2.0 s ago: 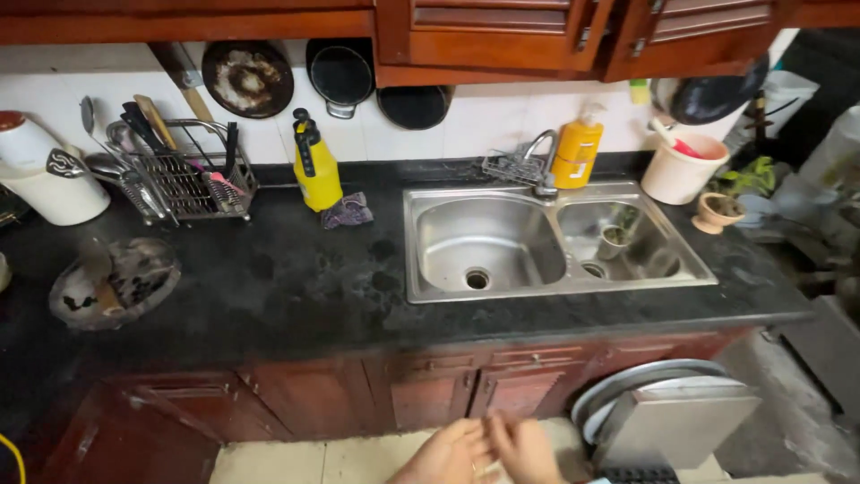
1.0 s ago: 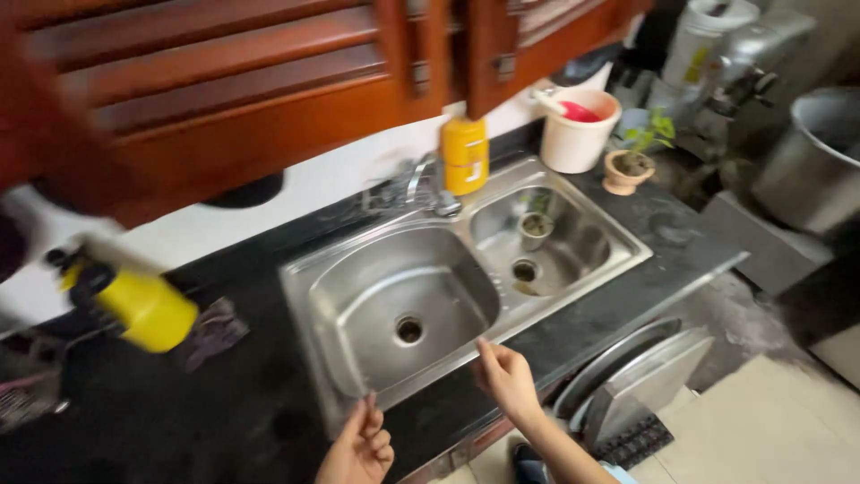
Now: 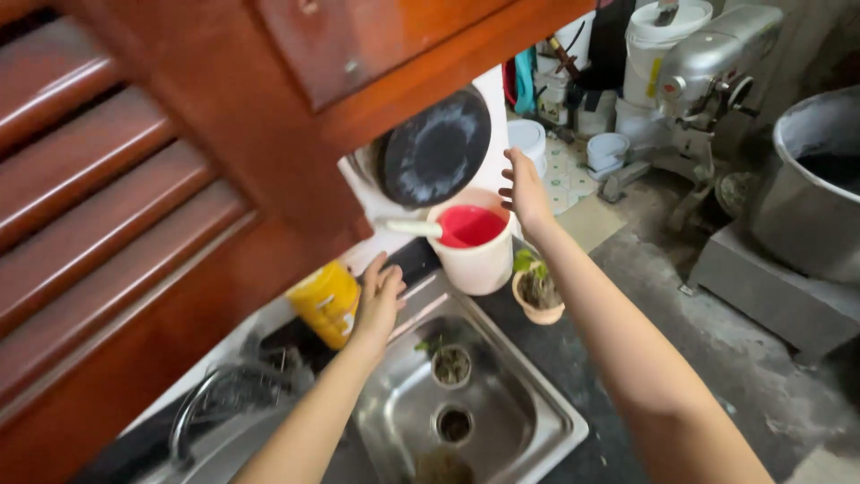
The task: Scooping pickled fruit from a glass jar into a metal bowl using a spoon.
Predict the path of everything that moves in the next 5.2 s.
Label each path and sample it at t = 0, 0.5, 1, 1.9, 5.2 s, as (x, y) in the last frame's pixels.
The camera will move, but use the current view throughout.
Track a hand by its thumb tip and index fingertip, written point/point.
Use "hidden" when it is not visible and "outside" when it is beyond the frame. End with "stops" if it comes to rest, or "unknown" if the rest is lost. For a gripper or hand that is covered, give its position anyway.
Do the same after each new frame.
stainless steel pot: (430, 148) (429, 188) (427, 160) outside hidden
left hand: (397, 271)/(383, 257) (362, 212)/(349, 208) (379, 203)/(362, 186) outside unknown
right hand: (512, 148)/(503, 151) (488, 120)/(476, 136) (512, 102)/(474, 120) (581, 399)/(529, 366) outside

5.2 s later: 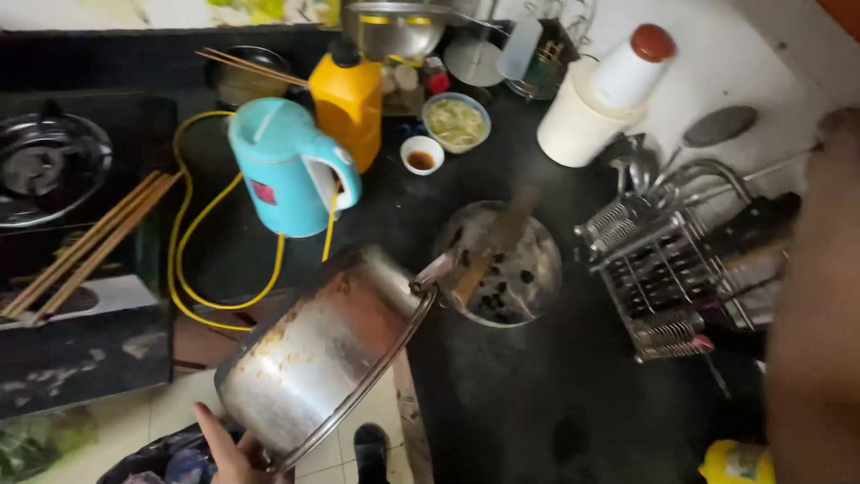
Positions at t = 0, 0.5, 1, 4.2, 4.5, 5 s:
right hand: (836, 118)/(832, 129) (849, 71)/(846, 56) (580, 155)/(648, 119) outside outside outside

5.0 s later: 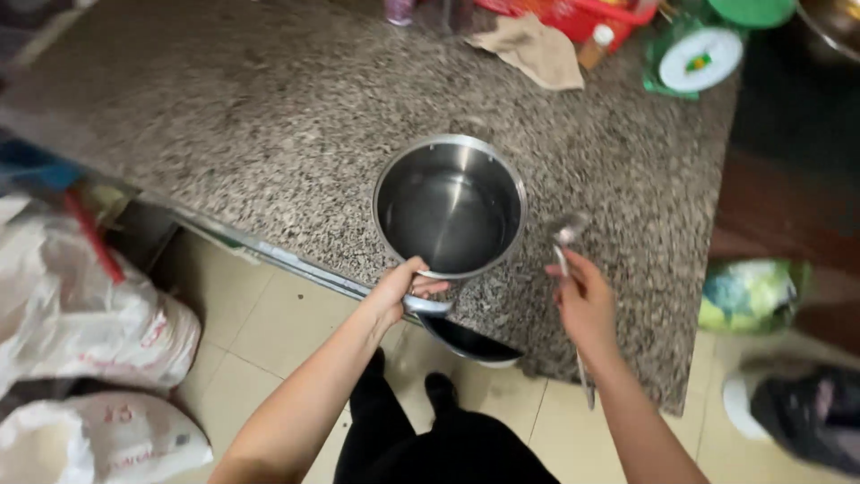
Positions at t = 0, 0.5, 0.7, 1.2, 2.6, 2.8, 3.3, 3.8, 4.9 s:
stainless steel pot: (450, 208) (504, 159) stops
long slotted metal spoon: (571, 298) (461, 209) (495, 147) stops
blue plastic colander: hidden hidden hidden hidden (646, 196) (646, 196) (655, 185) (690, 210) (752, 214)
steel bowl with purple base: hidden hidden hidden hidden hidden hidden hidden (714, 197) (805, 209)
left hand: (427, 271)/(430, 273) (390, 274)/(416, 289) (394, 307)/(428, 313) (629, 459)/outside (724, 244)/(718, 220) (731, 229)/(724, 204) (745, 233)/(739, 210) (748, 231)/(741, 209) (827, 252)/(823, 245)
right hand: (568, 279)/(563, 256) (455, 206)/(447, 203) (477, 207)/(476, 189) (628, 461)/(599, 427) (781, 366)/(770, 358) (755, 316)/(746, 310) (709, 197)/(702, 208) (758, 229)/(745, 226) (790, 237)/(780, 237)

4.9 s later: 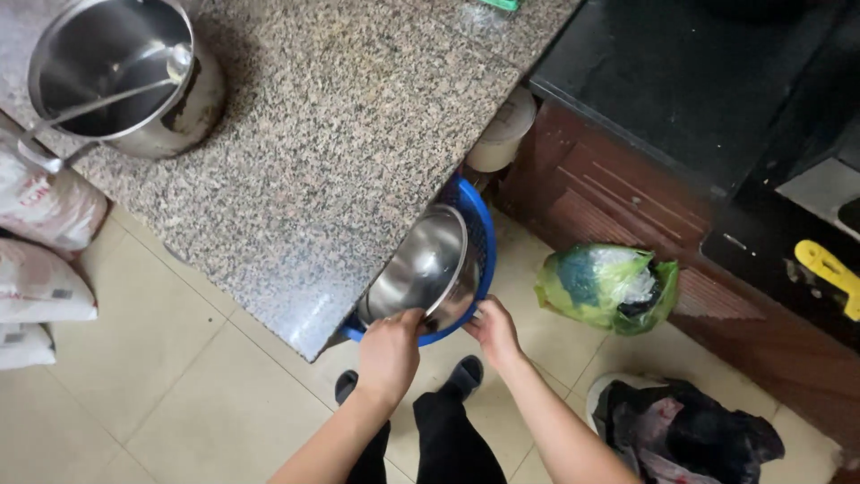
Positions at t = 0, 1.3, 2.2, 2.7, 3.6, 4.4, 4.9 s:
blue plastic colander: (450, 262) (446, 209) (446, 209) (446, 209) (446, 209) hidden hidden
steel bowl with purple base: (419, 269) (600, 451) hidden hidden outside (31, 289) (29, 116)
left hand: (421, 330)/(422, 320) outside outside outside outside (22, 365)/(67, 363) (1, 170)/(39, 180)
right hand: (481, 301)/(477, 298) outside unknown

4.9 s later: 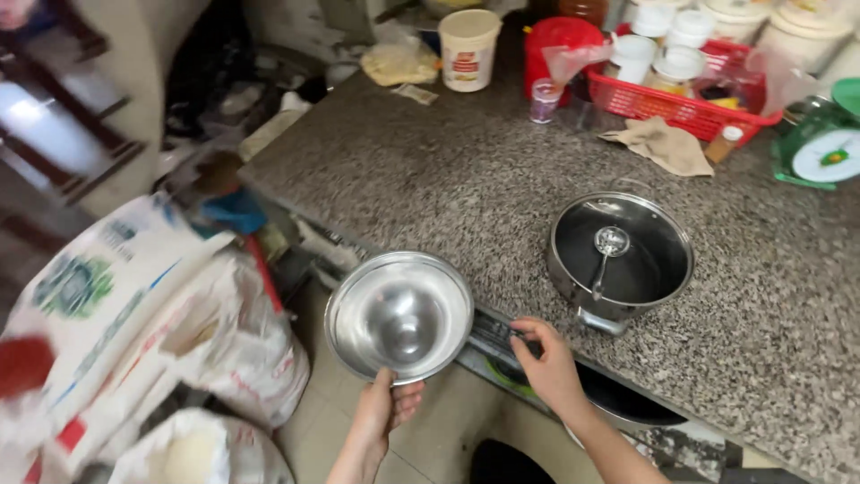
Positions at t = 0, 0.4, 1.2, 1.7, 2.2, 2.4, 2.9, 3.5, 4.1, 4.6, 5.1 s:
steel bowl with purple base: (399, 317) (383, 238) (297, 165) stops
clear cup with dark scraper: (580, 110) (580, 110) (580, 110) (580, 110) (534, 153) (550, 141) (566, 133) (460, 38) stops
small purple cup holding a sauce bag: (544, 101) (544, 101) (544, 101) (544, 101) (544, 101) (544, 101) (544, 101) (439, 79) (515, 100) (452, 49) (452, 49)
red lidded plastic bucket: (562, 56) (562, 56) (562, 56) (562, 56) (562, 56) (562, 56) (562, 56) (562, 56) (562, 56) (449, 75) (430, 72)
beige cloth rag: (661, 145) (661, 145) (661, 145) (661, 145) (661, 145) (585, 142) (588, 133) (439, 16) stops
left hand: (389, 374)/(412, 381) (373, 273)/(387, 278) (359, 175)/(365, 188) (416, 206)/(398, 171) (407, 209)/(394, 172) (406, 211)/(393, 173) (406, 207)/(390, 168) (407, 210)/(393, 171) (403, 202)/(387, 166) (393, 199)/(382, 169) (389, 199)/(376, 171)
right hand: (515, 345)/(513, 330) (494, 276)/(491, 273) (450, 221)/(459, 216) (509, 138)/(529, 132) (521, 146)/(534, 151) (543, 147)/(555, 156) (581, 159)/(590, 166) (453, 137)/(492, 124) (537, 146)/(573, 152) (484, 110)/(476, 114) (463, 118)/(456, 126)

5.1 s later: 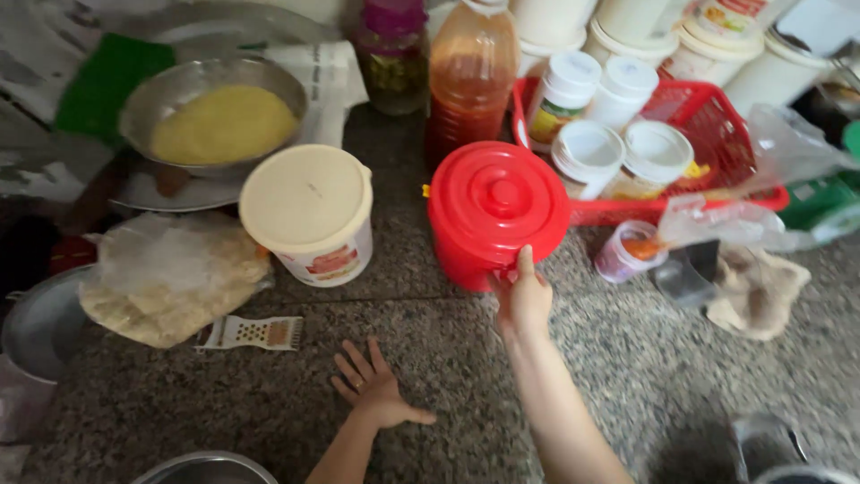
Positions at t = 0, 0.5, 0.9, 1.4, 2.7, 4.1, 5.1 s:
red lidded plastic bucket: (497, 212) (594, 298) (684, 304) (704, 322) (809, 287) (848, 288) hidden
large bottle of red sauce: (470, 81) (470, 81) (470, 81) (470, 81) (470, 81) (537, 134) (775, 324)
left hand: (433, 418)/(372, 342) (417, 414)/(341, 349) (413, 414)/(338, 349) (410, 418)/(338, 352) (422, 403)/(352, 337) (461, 383)/(396, 310) (419, 407)/(429, 365)
right hand: (533, 252)/(518, 264) (632, 355)/(608, 347) (708, 365)/(678, 356) (719, 383)/(694, 369) (777, 302)/(747, 306) (561, 100)/(612, 69) (538, 193)/(557, 174)

